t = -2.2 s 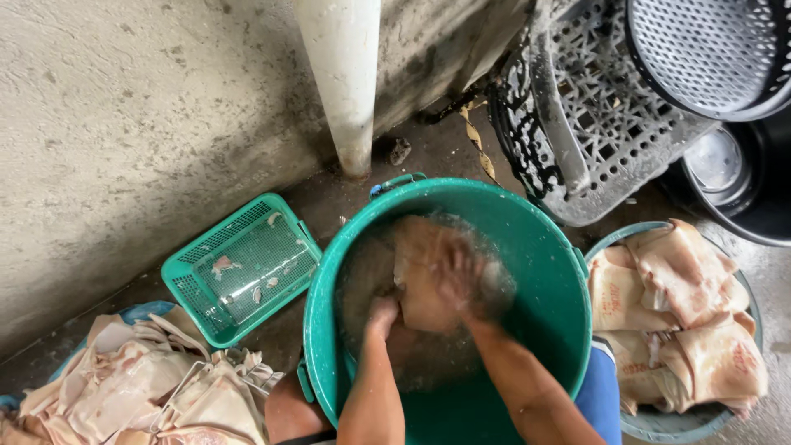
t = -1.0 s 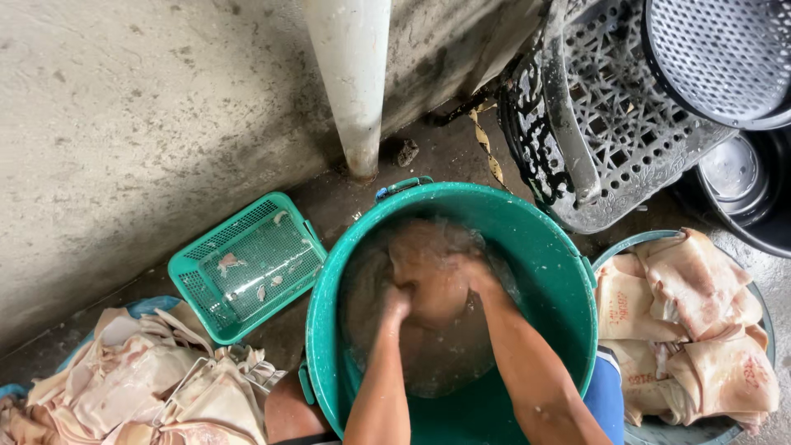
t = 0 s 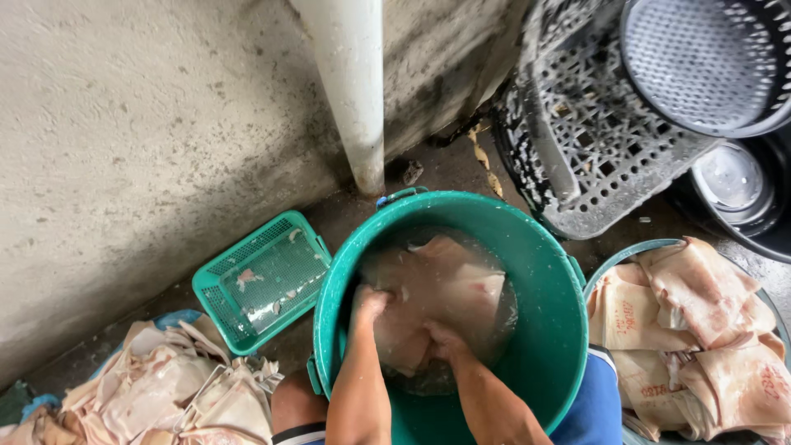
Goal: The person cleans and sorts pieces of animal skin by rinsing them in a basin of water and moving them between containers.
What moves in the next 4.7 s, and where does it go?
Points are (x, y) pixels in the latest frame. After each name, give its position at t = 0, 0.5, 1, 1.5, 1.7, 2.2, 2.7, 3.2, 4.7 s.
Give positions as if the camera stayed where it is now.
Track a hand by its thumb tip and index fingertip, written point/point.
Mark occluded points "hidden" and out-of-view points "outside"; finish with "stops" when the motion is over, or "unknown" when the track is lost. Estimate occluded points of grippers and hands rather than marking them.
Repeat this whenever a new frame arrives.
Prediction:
stack of pinkish pig skin sheets: (405, 315) (459, 275) (443, 321) (438, 335) (439, 330) stops
left hand: (393, 294)/(381, 282) (441, 310)/(432, 276) (421, 358)/(409, 340) (407, 364)/(396, 348) (408, 362)/(393, 342) stops
right hand: (414, 312)/(407, 316) (490, 302)/(482, 272) (473, 342)/(473, 323) (469, 353)/(472, 332) (471, 352)/(477, 327) (472, 349)/(477, 323) stops

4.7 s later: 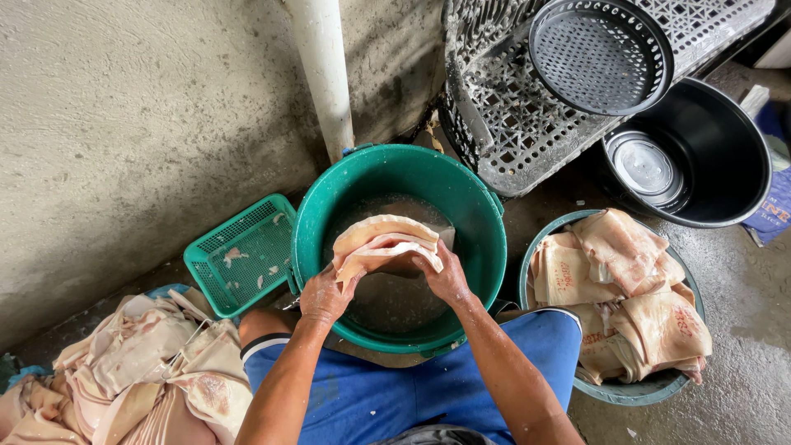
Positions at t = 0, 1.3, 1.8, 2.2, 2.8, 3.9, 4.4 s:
stack of pinkish pig skin sheets: (387, 246) (389, 244) (390, 244) (393, 245) (396, 241) (674, 332) (635, 356)
left hand: (360, 273)/(346, 262) (362, 275)/(358, 264) (359, 276)/(357, 264) (361, 269)/(355, 264) (364, 259)/(358, 252) (676, 302)/(672, 296) (647, 340)/(637, 312)
right hand: (413, 258)/(418, 239) (421, 259)/(424, 243) (422, 255)/(425, 236) (424, 256)/(428, 241) (430, 260)/(437, 239) (704, 357)/(715, 359) (650, 378)/(679, 399)

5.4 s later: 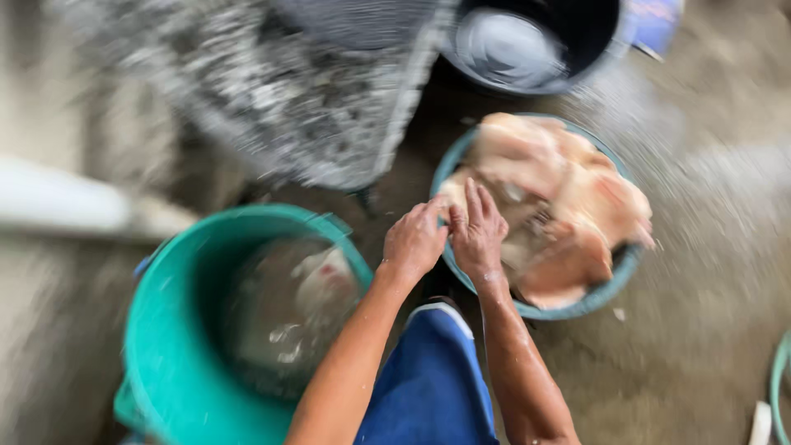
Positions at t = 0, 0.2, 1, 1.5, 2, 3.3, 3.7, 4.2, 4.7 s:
small stack of tan pig skin pieces: hidden hidden outside outside outside (202, 362) (217, 356) (207, 359) (210, 361)
left hand: (445, 231)/(435, 198) (341, 261)/(319, 224) (267, 358)/(260, 340) (266, 347)/(261, 328) (273, 348)/(269, 333) (269, 337)/(293, 329) (272, 338)/(295, 326) (276, 327)/(298, 317) (274, 326)/(279, 330)
right hand: (454, 210)/(471, 183) (359, 242)/(370, 207) (316, 329)/(302, 298) (342, 319)/(341, 304) (342, 355)/(345, 344) (306, 334)/(302, 317) (309, 325)/(308, 310) (316, 315)/(318, 301) (339, 309)/(342, 298)

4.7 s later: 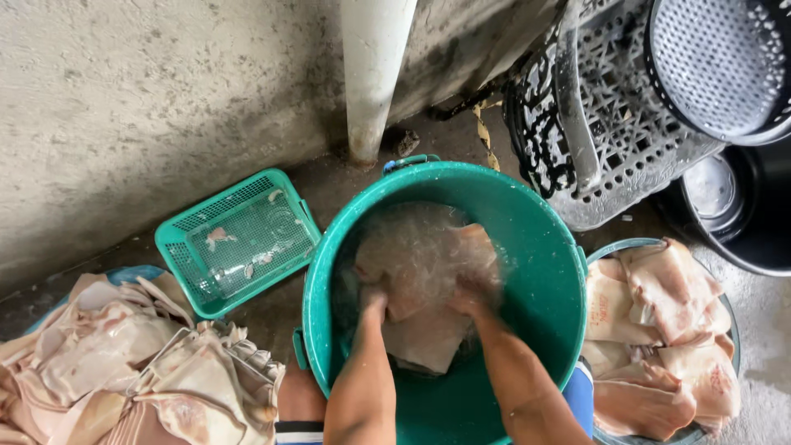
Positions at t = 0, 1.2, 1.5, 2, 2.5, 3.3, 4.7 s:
small stack of tan pig skin pieces: (420, 290) (425, 287) (424, 274) (471, 275) (437, 279) (458, 284) (442, 322)
left hand: (382, 264)/(370, 267) (412, 296)/(376, 282) (412, 290)/(387, 272) (415, 254)/(422, 260) (391, 278)/(402, 275) (381, 279)/(404, 279) (423, 314)/(416, 297)
right hand: (446, 288)/(449, 278) (443, 279)/(441, 273) (444, 268)/(429, 268) (478, 280)/(470, 268) (429, 278)/(438, 260) (389, 298)/(384, 274) (427, 229)/(418, 220)

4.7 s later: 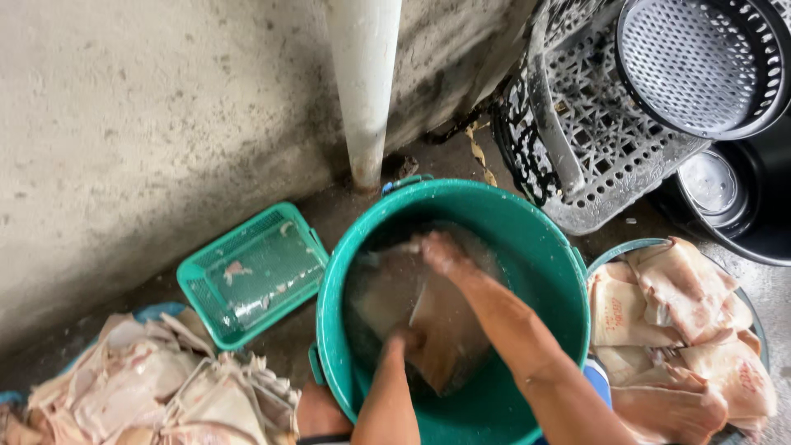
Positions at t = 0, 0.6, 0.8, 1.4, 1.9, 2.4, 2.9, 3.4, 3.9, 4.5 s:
small stack of tan pig skin pieces: (439, 328) (426, 288) (433, 293) (429, 295) (430, 305) (429, 287) (431, 302) (432, 295) (432, 291) (438, 262)
left hand: (426, 329)/(418, 312) (410, 307)/(401, 302) (406, 306)/(399, 303) (392, 293)/(386, 292) (390, 293)/(387, 292) (366, 285)/(382, 291) (388, 296)/(396, 299) (390, 299)/(401, 299) (407, 307)/(402, 310) (421, 278)/(395, 251)
right hand: (423, 244)/(415, 236) (416, 322)/(419, 316) (446, 275)/(451, 270) (454, 315)/(458, 305) (484, 291)/(494, 280) (461, 251)/(470, 241) (437, 279)/(449, 262) (420, 298)/(425, 276) (425, 296)/(433, 286) (451, 278)/(448, 259)

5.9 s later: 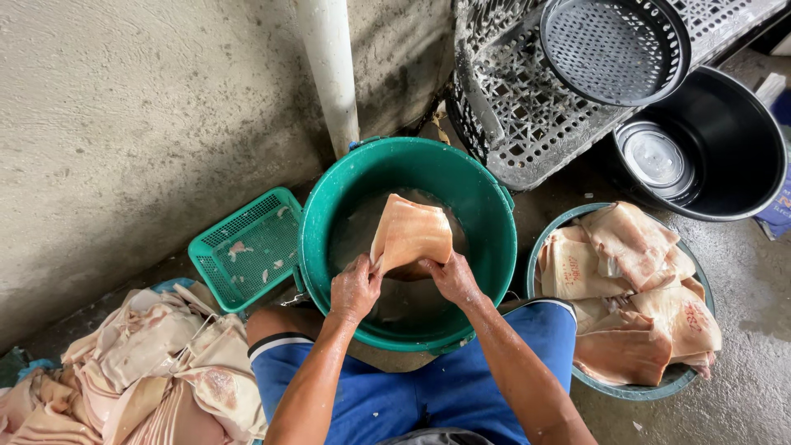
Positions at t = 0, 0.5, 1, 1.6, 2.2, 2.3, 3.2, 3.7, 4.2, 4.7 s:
right hand: (422, 261)/(424, 249) (421, 260)/(422, 249) (420, 260)/(421, 248) (420, 259)/(421, 247) (421, 258)/(421, 246) (420, 258)/(420, 246) (420, 257)/(421, 244) (424, 250)/(424, 233) stops

